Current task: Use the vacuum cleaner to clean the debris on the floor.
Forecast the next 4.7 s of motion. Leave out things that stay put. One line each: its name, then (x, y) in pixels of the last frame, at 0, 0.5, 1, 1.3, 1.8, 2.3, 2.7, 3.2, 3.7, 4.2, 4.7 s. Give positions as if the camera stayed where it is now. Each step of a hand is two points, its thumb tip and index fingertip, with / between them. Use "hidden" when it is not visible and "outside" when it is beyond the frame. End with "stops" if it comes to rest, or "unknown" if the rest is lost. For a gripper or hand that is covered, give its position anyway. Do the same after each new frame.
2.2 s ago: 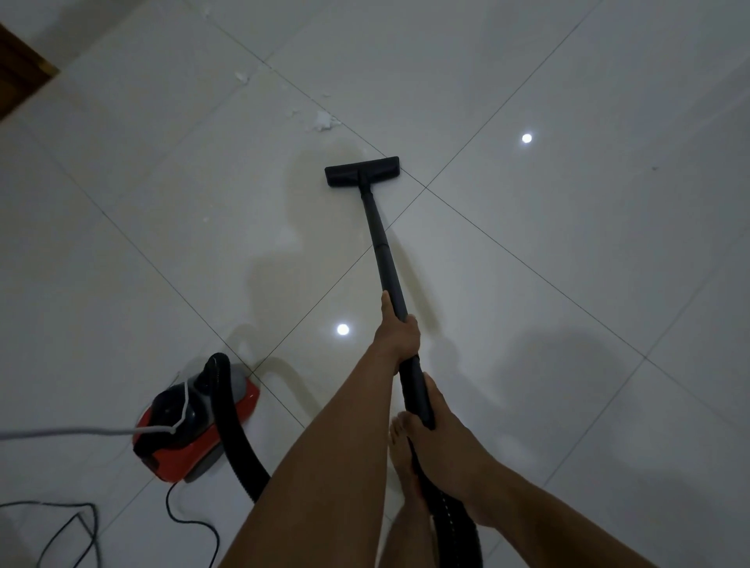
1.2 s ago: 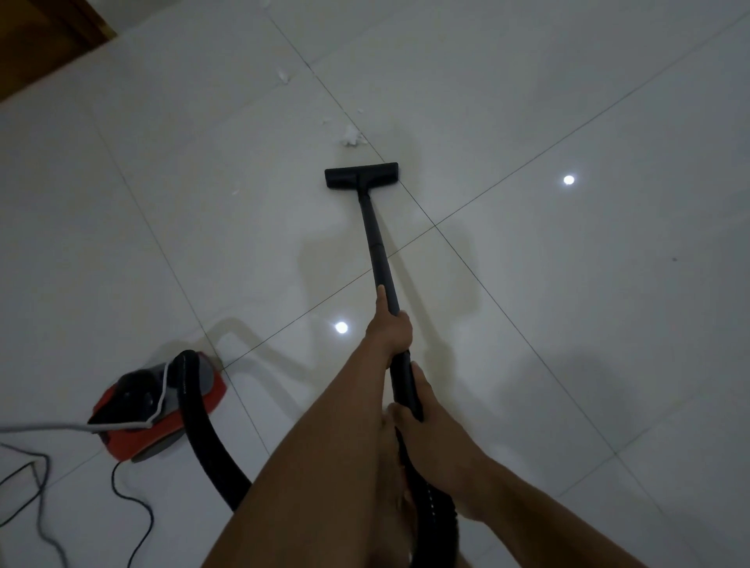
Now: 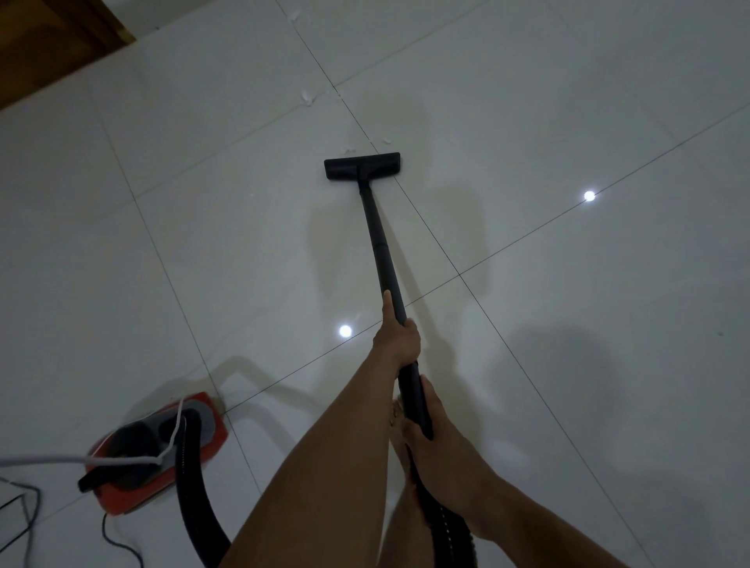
black vacuum wand with floor nozzle and hose: (386, 262) (385, 223) (394, 228) (403, 243) (376, 206) (354, 167) (352, 164) (362, 185) (360, 175) (365, 180) (360, 174)
left hand: (409, 318)/(386, 291) (407, 279)/(385, 254) (419, 280)/(391, 255) (431, 295)/(398, 269) (405, 259)/(376, 236) (385, 221)/(358, 203) (378, 215)/(353, 194) (388, 232)/(362, 214) (387, 223)/(360, 207) (391, 228)/(365, 213) (388, 222)/(362, 208)
right hand: (402, 413)/(414, 367) (405, 356)/(419, 313) (425, 360)/(434, 313) (443, 383)/(444, 333) (414, 332)/(412, 289) (387, 276)/(392, 241) (382, 269)/(380, 236) (394, 287)/(397, 268) (389, 272)/(389, 261) (391, 287)/(405, 256) (394, 276)/(392, 256)

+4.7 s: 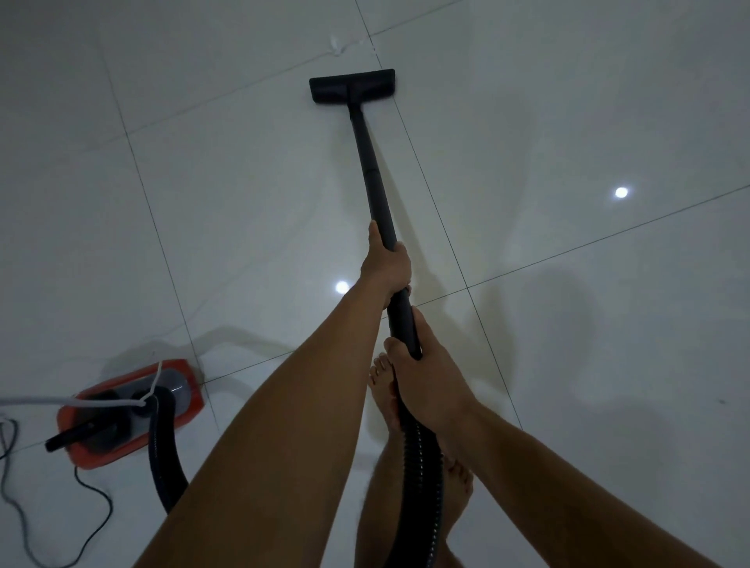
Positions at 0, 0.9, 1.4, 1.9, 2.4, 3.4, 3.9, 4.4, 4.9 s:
black vacuum wand with floor nozzle and hose: (376, 193) (373, 153) (363, 93) (357, 23) outside outside outside outside outside
left hand: (399, 248)/(374, 222) (400, 213)/(371, 192) (391, 159)/(362, 140) (387, 94)/(357, 80) (376, 37)/(347, 26) outside outside (354, 2)/outside (356, 40)/(327, 35)
right hand: (393, 337)/(396, 306) (394, 292)/(400, 263) (381, 219)/(388, 192) (380, 130)/(383, 118) (364, 46)/(366, 49) outside outside outside (346, 28)/(357, 17)

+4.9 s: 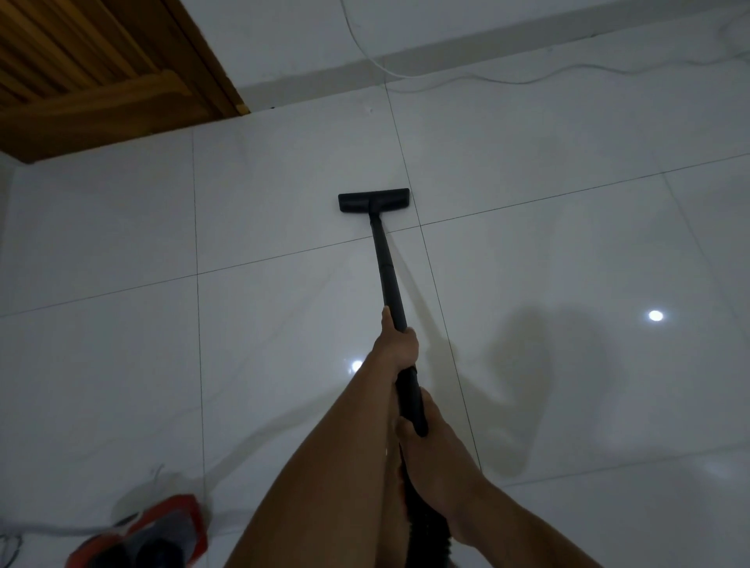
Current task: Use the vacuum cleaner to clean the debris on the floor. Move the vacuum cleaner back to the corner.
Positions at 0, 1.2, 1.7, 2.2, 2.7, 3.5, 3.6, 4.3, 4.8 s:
black vacuum wand with floor nozzle and hose: (390, 285) (361, 166) (364, 126) (365, 101) (372, 90) (367, 136) (363, 155) (351, 257) (186, 328)
left hand: (409, 332)/(384, 308) (379, 214)/(361, 198) (381, 178)/(363, 165) (382, 150)/(364, 139) (389, 139)/(370, 128) (386, 183)/(367, 169) (382, 203)/(363, 186) (373, 295)/(355, 270) (239, 285)/(270, 303)
right hand: (402, 412)/(413, 373) (352, 249)/(353, 240) (351, 191)/(359, 190) (360, 169)/(366, 158) (373, 157)/(376, 151) (362, 198)/(365, 189) (361, 222)/(366, 210) (349, 363)/(347, 339) (33, 507)/(57, 484)

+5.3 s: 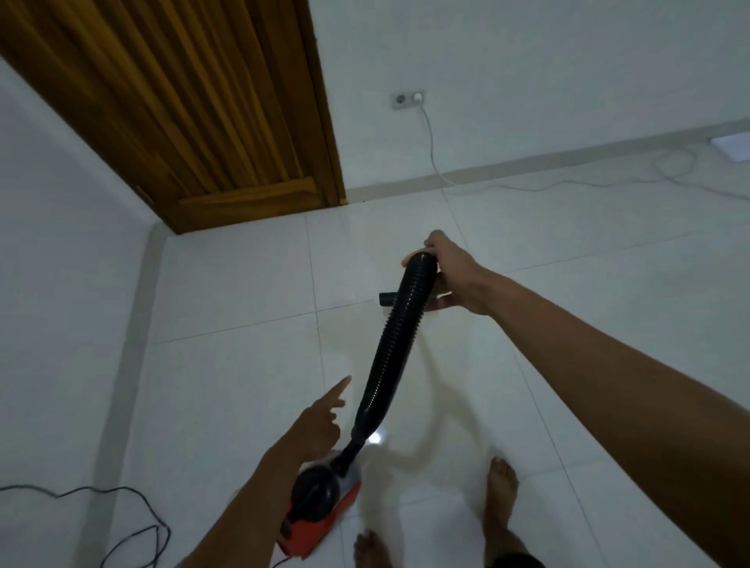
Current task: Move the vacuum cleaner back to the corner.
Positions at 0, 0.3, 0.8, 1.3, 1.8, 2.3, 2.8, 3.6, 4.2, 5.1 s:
black vacuum wand with floor nozzle and hose: (418, 287) (375, 338) (346, 393) (308, 407) (323, 390) (334, 418) (323, 415) (322, 416) (326, 417) (315, 395)
red and black vacuum cleaner canister: (318, 504) (318, 504) (318, 504) (318, 504) (318, 504) (318, 504) (318, 504) (318, 504) (316, 493) (358, 520)
left hand: (329, 433)/(352, 382) (371, 445)/(346, 424) (372, 429)/(344, 415) (335, 414)/(329, 415) (332, 401)/(319, 406) (322, 454)/(323, 415) (285, 527)/(284, 482) (282, 530)/(293, 483) (293, 493)/(296, 481) (345, 523)/(346, 505)
right hand: (423, 248)/(407, 270) (353, 331)/(344, 309) (321, 372)/(322, 359) (256, 404)/(262, 373) (312, 454)/(345, 394) (312, 428)/(329, 406) (302, 440)/(317, 418) (296, 432)/(311, 416) (298, 433)/(315, 411) (279, 411)/(302, 391)

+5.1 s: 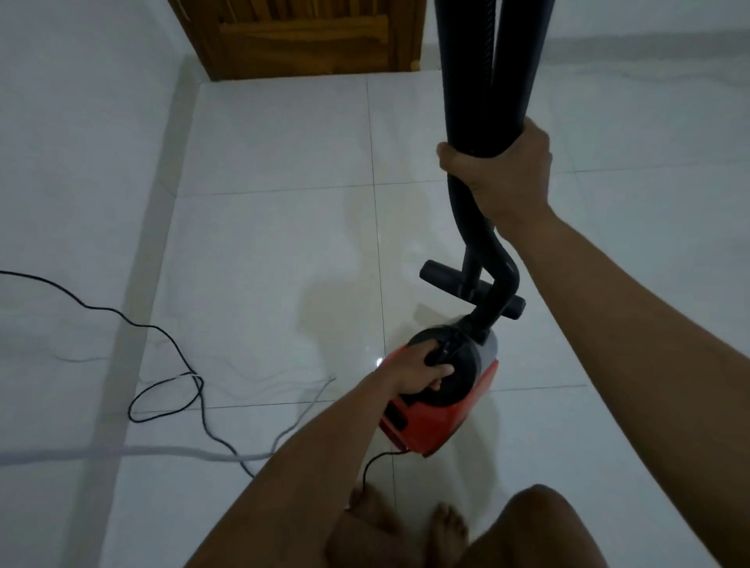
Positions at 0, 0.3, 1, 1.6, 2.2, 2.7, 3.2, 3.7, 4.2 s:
black vacuum wand with floor nozzle and hose: (505, 123) outside outside outside outside outside outside outside outside
red and black vacuum cleaner canister: (435, 386) (445, 401) (332, 191) (290, 44) outside (188, 22) (182, 61) (189, 83) (193, 85)
left hand: (451, 367)/(445, 353) (479, 365)/(471, 341) (356, 119)/(349, 128) outside/(285, 10) outside outside/(186, 0) (181, 30)/(180, 42) (186, 56)/(184, 67) (187, 61)/(189, 75)
right hand: (438, 149)/(471, 129) outside outside outside outside outside outside outside outside

